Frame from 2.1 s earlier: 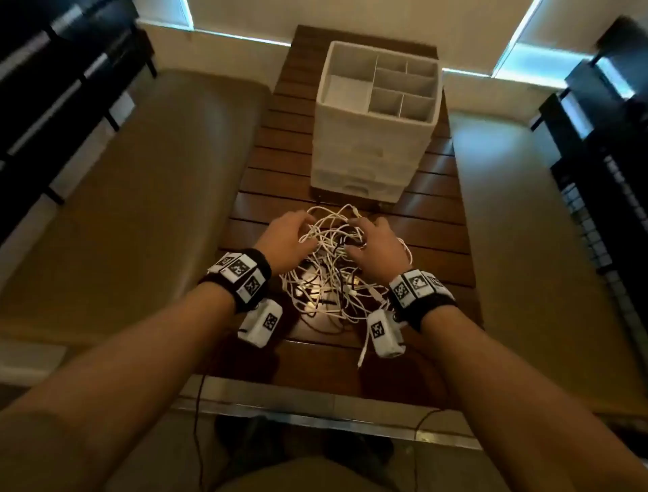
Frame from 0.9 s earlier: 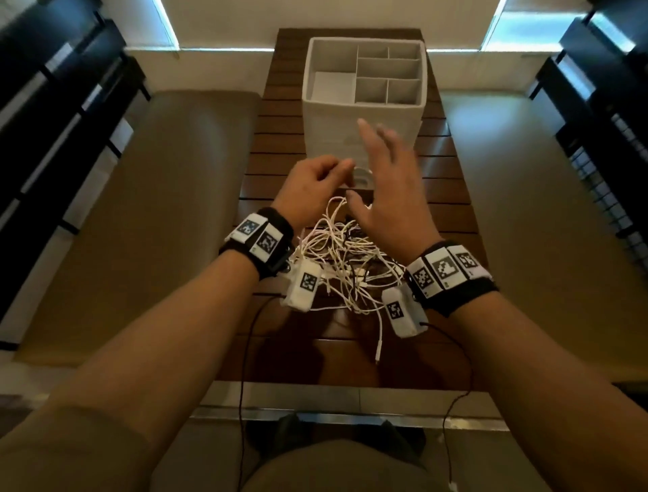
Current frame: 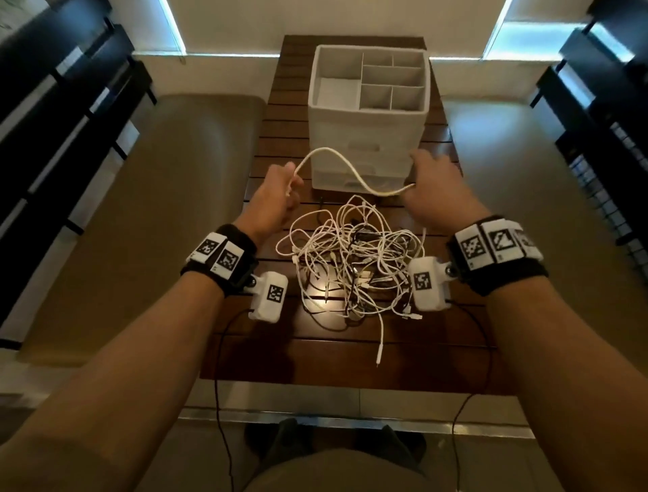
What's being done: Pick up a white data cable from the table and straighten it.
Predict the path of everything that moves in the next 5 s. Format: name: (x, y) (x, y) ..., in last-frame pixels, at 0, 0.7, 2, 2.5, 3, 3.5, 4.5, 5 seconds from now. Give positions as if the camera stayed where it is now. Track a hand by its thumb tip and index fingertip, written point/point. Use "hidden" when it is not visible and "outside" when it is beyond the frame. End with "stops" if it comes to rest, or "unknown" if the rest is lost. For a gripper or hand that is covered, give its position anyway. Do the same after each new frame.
white USB data cable: (351, 170) (347, 173) (322, 206) (322, 223) (332, 219) (303, 335) (299, 293) (339, 295)
left hand: (294, 168)/(301, 188) (337, 140)/(338, 145) (279, 101)/(271, 135) (349, 115)/(319, 154) (337, 86)/(318, 119) (347, 139)/(325, 175) (329, 173)/(306, 208) (356, 176)/(331, 209)
right hand: (405, 188)/(410, 165) (340, 193)/(338, 210) (511, 78)/(485, 109) (364, 266)/(377, 241) (350, 336)/(359, 307) (348, 352)/(349, 353) (333, 298)/(333, 266) (310, 342)/(318, 346)

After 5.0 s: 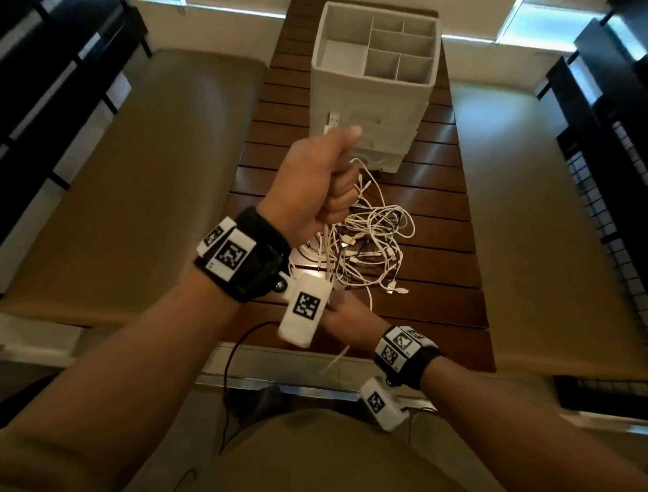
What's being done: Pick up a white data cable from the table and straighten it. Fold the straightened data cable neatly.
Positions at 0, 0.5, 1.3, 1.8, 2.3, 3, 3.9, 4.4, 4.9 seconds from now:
white USB data cable: (328, 259) (321, 272) (322, 264) (312, 264) (301, 272) (301, 307) (288, 260) (294, 264) (292, 252)
tangled pile of cables: (359, 238) (344, 228) (339, 221) (349, 220) (344, 211) (347, 220) (344, 211) (335, 218) (334, 209)
left hand: (355, 135)/(327, 166) (331, 138)/(325, 182) (344, 132)/(359, 161) (329, 136)/(343, 162) (326, 159)/(332, 181) (336, 168)/(338, 188) (316, 173)/(311, 200) (322, 161)/(317, 188) (327, 151)/(312, 167)
right hand: (296, 304)/(304, 310) (355, 223)/(371, 204) (357, 151)/(356, 159) (367, 131)/(366, 134) outside (361, 112)/(349, 59) (396, 137)/(387, 156) (350, 159)/(350, 166) (375, 171)/(367, 176)

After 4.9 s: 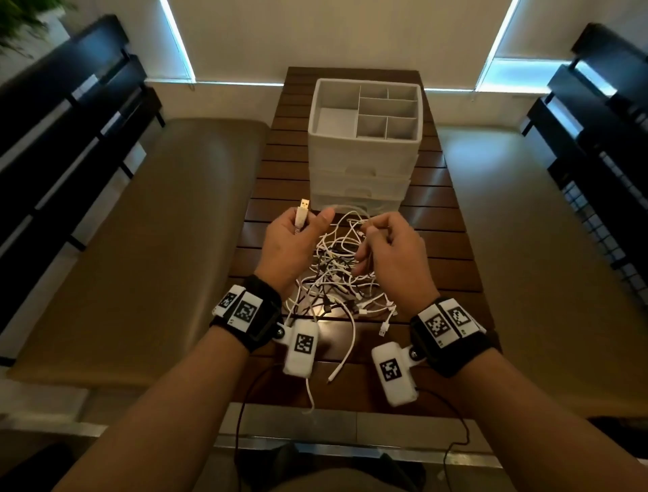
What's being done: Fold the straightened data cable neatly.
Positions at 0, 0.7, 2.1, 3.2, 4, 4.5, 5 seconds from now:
white USB data cable: (299, 309) (320, 303) (306, 289) (317, 291) (316, 341) (331, 266) (305, 335)
tangled pile of cables: (337, 264) (344, 262) (349, 269) (340, 276) stops
left hand: (327, 212)/(314, 227) (329, 186)/(338, 221) (320, 167)/(330, 194) (334, 175)/(330, 190) (325, 186)/(330, 209) (321, 191)/(309, 210) (298, 153)/(279, 200)
right hand: (373, 227)/(365, 231) (345, 238)/(344, 251) (404, 122)/(397, 142) (357, 228)/(350, 224) (379, 221)/(373, 242) (368, 309)/(358, 334) (361, 391)/(380, 394)

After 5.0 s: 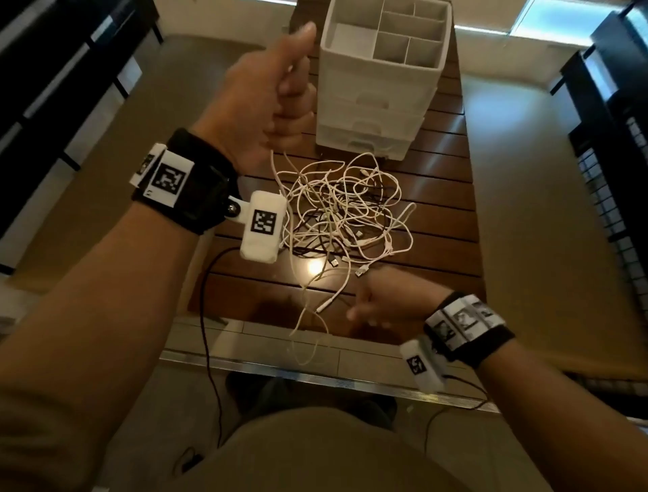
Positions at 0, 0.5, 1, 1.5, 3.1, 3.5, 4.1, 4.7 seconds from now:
white USB data cable: (299, 249) (331, 203) (311, 193) (301, 186) (324, 207) hidden hidden (332, 224)
left hand: (308, 38)/(282, 91) (390, 78)/(353, 108) outside outside outside unknown
right hand: (348, 313)/(365, 318) (297, 205)/(312, 238) (306, 297)/(329, 322) (328, 342)/(330, 342) (352, 335)/(342, 340) unknown

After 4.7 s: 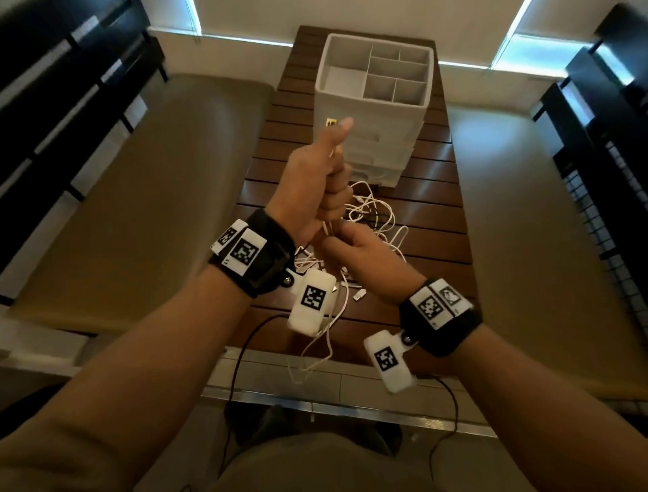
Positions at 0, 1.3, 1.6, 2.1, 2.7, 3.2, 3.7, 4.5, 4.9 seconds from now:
white USB data cable: (329, 254) (319, 265) (319, 275) (319, 270) (321, 254) (316, 264) (316, 267) (306, 265) (316, 271)
tangled pile of cables: (356, 233) (356, 233) (356, 233) (356, 233) (358, 223) (347, 238) (347, 238) (355, 222) (355, 218)
left hand: (348, 128)/(320, 168) (322, 173)/(305, 191) (322, 169)/(320, 189) (330, 162)/(346, 173) (332, 156)/(346, 176) (331, 142)/(344, 173) (336, 166)/(344, 187) (314, 164)/(332, 184) (336, 128)/(352, 145)
right hand: (317, 242)/(313, 249) (329, 242)/(331, 251) (335, 231)/(342, 238) (353, 139)/(353, 154) (398, 9)/(391, 32) (334, 178)/(344, 190) (384, 179)/(364, 213) (367, 132)/(367, 117) (348, 209)/(351, 223)

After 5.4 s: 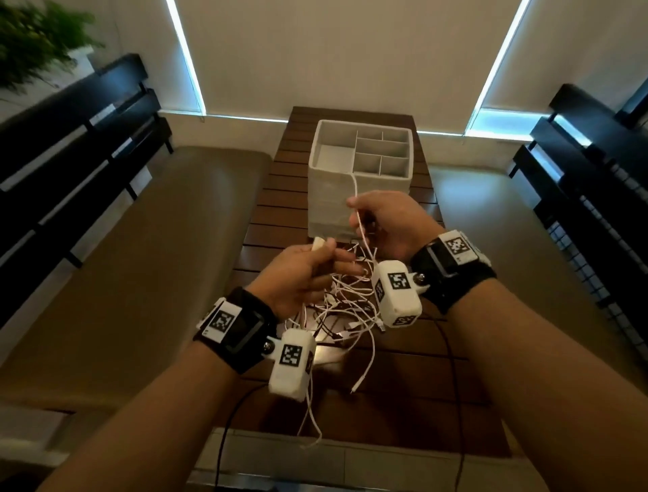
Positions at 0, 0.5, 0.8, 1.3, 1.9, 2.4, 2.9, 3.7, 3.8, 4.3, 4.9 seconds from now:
white USB data cable: (307, 335) (319, 292) (318, 287) (312, 301) (322, 295) (317, 295) (318, 302) (329, 286) (327, 306) (322, 304) (341, 269)
left hand: (330, 241)/(349, 259) (325, 205)/(344, 206) (320, 183)/(341, 197) (329, 209)/(347, 223) (329, 202)/(344, 220) (322, 201)/(341, 212) (329, 195)/(337, 215) (306, 134)/(300, 163) (322, 140)/(306, 165) (263, 115)/(256, 145) (187, 106)/(178, 138)
right hand: (353, 199)/(349, 207) (352, 247)/(350, 266) (336, 281)/(334, 302) (336, 264)/(344, 283) (338, 210)/(333, 199) (337, 205)/(341, 208) (327, 222)/(341, 214) (317, 291)/(328, 323) (306, 323)/(315, 349) (328, 370)/(353, 392) (407, 322)/(412, 338)

